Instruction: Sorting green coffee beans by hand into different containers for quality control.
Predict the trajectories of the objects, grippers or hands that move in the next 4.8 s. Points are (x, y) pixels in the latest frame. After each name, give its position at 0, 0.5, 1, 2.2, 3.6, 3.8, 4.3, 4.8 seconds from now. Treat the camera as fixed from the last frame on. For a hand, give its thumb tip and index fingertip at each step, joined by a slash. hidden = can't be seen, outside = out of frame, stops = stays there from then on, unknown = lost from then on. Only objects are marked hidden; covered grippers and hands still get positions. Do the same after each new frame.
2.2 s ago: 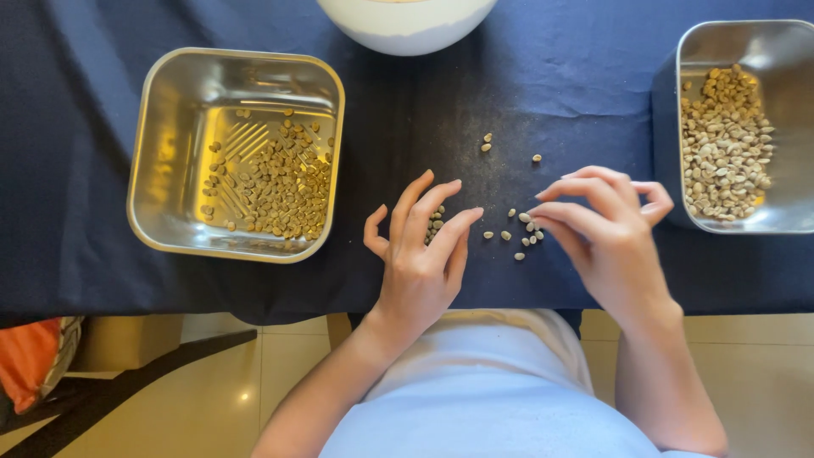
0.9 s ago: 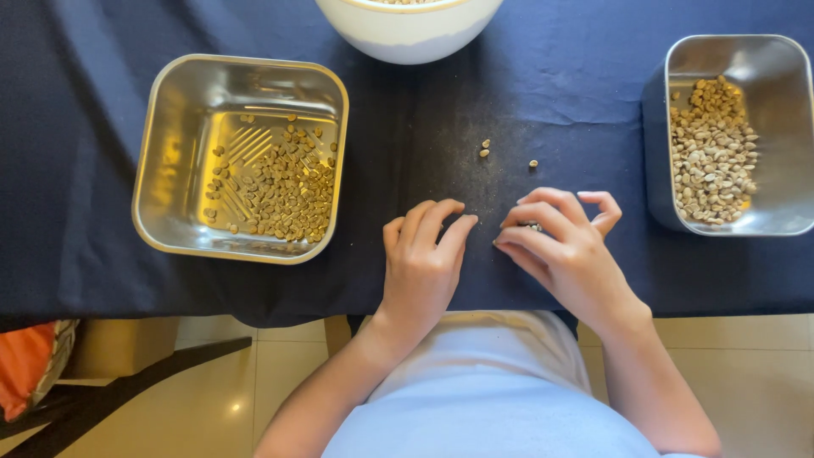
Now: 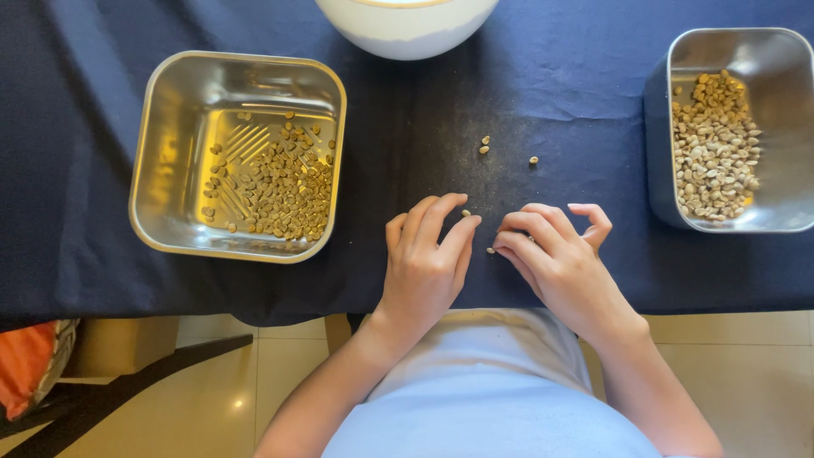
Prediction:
large pale coffee bean: (521, 218) (521, 218) (521, 218) (521, 218) (521, 218) (521, 218) (508, 236) (507, 240)
left hand: (467, 226)/(476, 222) (470, 228)/(477, 221) (467, 228)/(478, 220) (449, 217)/(464, 194) (462, 219)/(461, 212) stops
right hand: (508, 240)/(501, 248) (495, 245)/(497, 244) (536, 231)/(526, 228) (526, 261)/(522, 255) (723, 145)/(720, 135) (558, 206)/(562, 205) (514, 238)/(516, 238) (517, 239)/(518, 231)

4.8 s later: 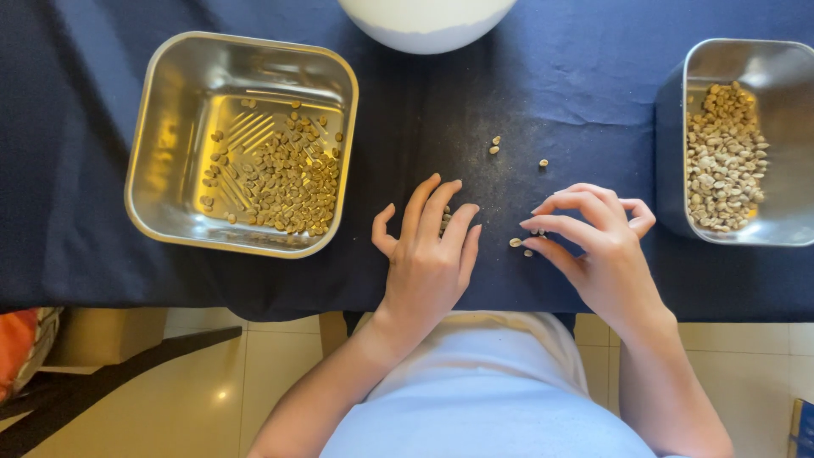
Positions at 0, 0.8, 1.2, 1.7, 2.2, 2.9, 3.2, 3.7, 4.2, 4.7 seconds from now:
left hand: (472, 221)/(473, 214) (471, 220)/(472, 215) (474, 221)/(475, 217) (474, 222)/(476, 219) (487, 234)/(489, 227) (477, 226)/(486, 217) (508, 249)/(512, 246) (504, 237)/(498, 251) (480, 223)/(496, 226) (472, 226)/(495, 227)
right hand: (525, 241)/(527, 232) (725, 181)/(730, 154) (528, 258)/(529, 250) (561, 236)/(558, 235) (494, 241)/(495, 247) (529, 230)/(524, 231) (541, 231)/(530, 231) (538, 231)/(530, 231) (512, 234)/(516, 237) (515, 227)/(518, 228)

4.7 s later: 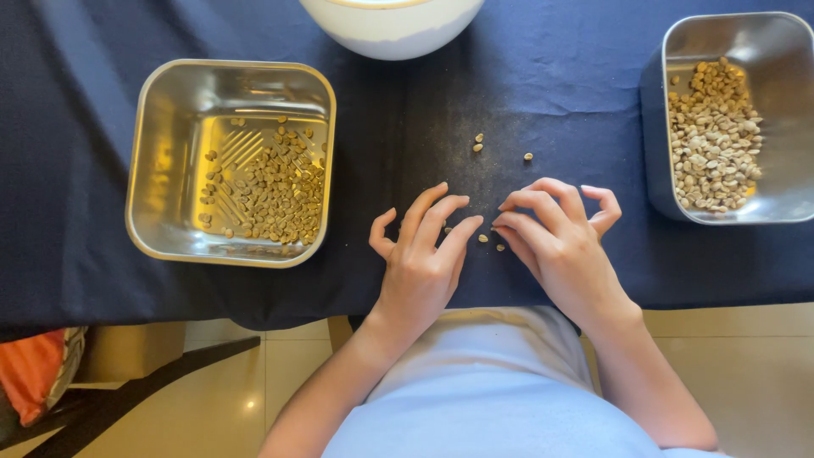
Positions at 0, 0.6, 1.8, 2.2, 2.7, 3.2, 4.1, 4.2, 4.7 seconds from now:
left hand: (457, 225)/(479, 225) (486, 237)/(481, 239) (475, 231)/(502, 212) (492, 239)/(516, 203) (475, 225)/(463, 235) (468, 223)/(465, 220) (485, 232)/(481, 228) (485, 233)/(481, 226) (493, 241)/(495, 225)
right hand: (501, 223)/(504, 224) (523, 214)/(516, 215) (512, 236)/(510, 235) (503, 248)/(507, 249) (511, 234)/(509, 227) (524, 214)/(523, 213) (521, 227)/(521, 226) (528, 221)/(526, 221) (521, 229)/(521, 229)

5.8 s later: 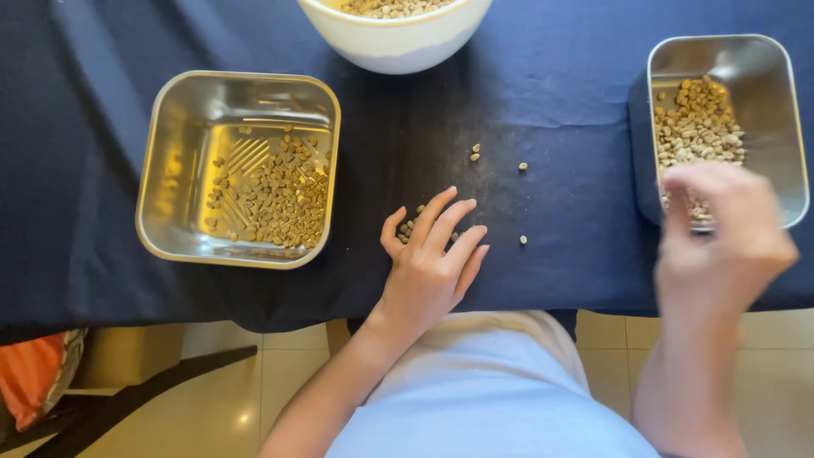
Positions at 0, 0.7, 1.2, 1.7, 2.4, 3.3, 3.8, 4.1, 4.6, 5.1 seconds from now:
pale oval coffee bean: (474, 158) (474, 158) (474, 158) (474, 158) (474, 158) (474, 158) (474, 158) (474, 158) (481, 243) (485, 244)
green coffee bean: (523, 239) (516, 237) (516, 239) (488, 238) hidden hidden hidden hidden hidden hidden
left hand: (481, 240)/(481, 240) (477, 242)/(481, 232) (472, 239)/(479, 229) (454, 228)/(455, 205) (401, 226)/(420, 180) (417, 218)/(428, 181) (422, 216)/(431, 183) (436, 217)/(442, 191) (451, 224)/(462, 215) (446, 223)/(457, 210)
right hand: (665, 175)/(659, 177) (524, 234)/(522, 234) (522, 241)/(524, 236) (504, 249)/(493, 226) (496, 185)/(453, 151) (501, 250)/(469, 227) (516, 236)/(497, 227) (517, 228)/(508, 216) (485, 241)/(485, 241) (488, 244)/(490, 232)

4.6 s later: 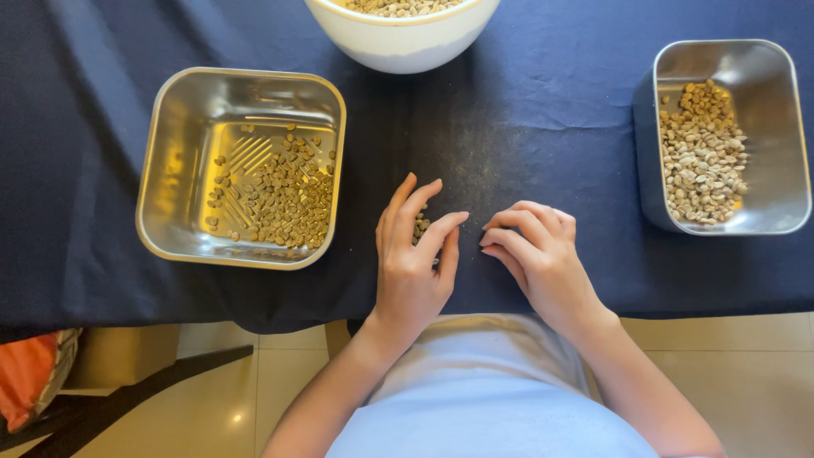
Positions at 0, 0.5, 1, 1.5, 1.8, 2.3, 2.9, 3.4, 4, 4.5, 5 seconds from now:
small tan coffee bean: (480, 149) (480, 149) (480, 149) (492, 237) (494, 266) (498, 263) (496, 262) hidden hidden hidden hidden
round pale coffee bean: (503, 222) (503, 222) (503, 222) (503, 222) (503, 222) (503, 222) (503, 222) (503, 222) (505, 224) (503, 234) (492, 242)
left hand: (454, 224)/(466, 215) (450, 223)/(461, 210) (446, 225)/(461, 214) (451, 225)/(460, 212) (449, 224)/(460, 213) (449, 224)/(460, 213) (450, 225)/(460, 212) (445, 225)/(458, 213) (401, 219)/(434, 207) (403, 219)/(437, 210) (447, 219)/(445, 189)
right hand: (488, 241)/(489, 241) (491, 244)/(493, 232) (675, 166)/(685, 155) (496, 233)/(497, 233) (498, 261)/(500, 267) (517, 255)/(513, 255) (500, 263)/(501, 253) (740, 169)/(735, 163) (513, 219)/(512, 219) (552, 224)/(548, 221) (500, 237)/(499, 237)

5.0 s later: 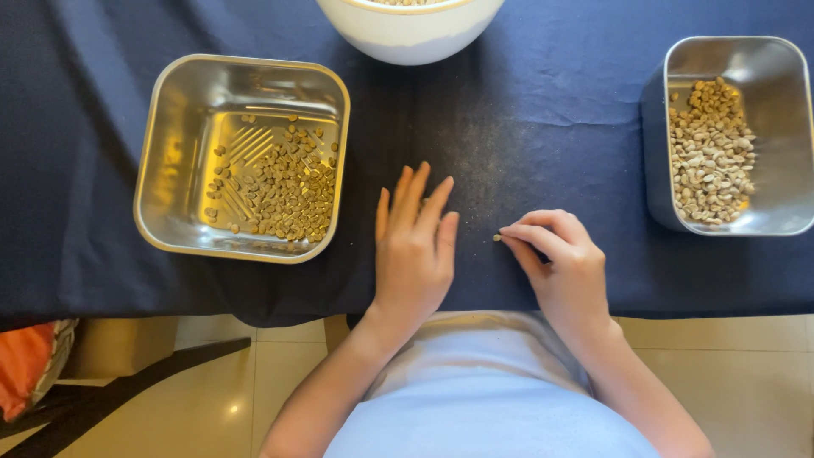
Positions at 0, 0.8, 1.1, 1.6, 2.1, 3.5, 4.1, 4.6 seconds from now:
small pile of green coffee beans: (430, 234) (435, 250) (438, 248) (449, 233) hidden hidden hidden hidden
left hand: (452, 212)/(450, 182) (400, 230)/(421, 201) (399, 229)/(418, 200) (405, 226)/(418, 201) (412, 225)/(421, 203) (410, 228)/(426, 213) (417, 228)/(429, 213) (401, 228)/(403, 218)
right hand: (505, 232)/(504, 232) (438, 265)/(428, 243) (412, 263)/(406, 222) (425, 243)/(432, 210) (455, 212)/(470, 221) (468, 244)/(440, 207) (498, 249)/(487, 251) (350, 186)/(341, 187)

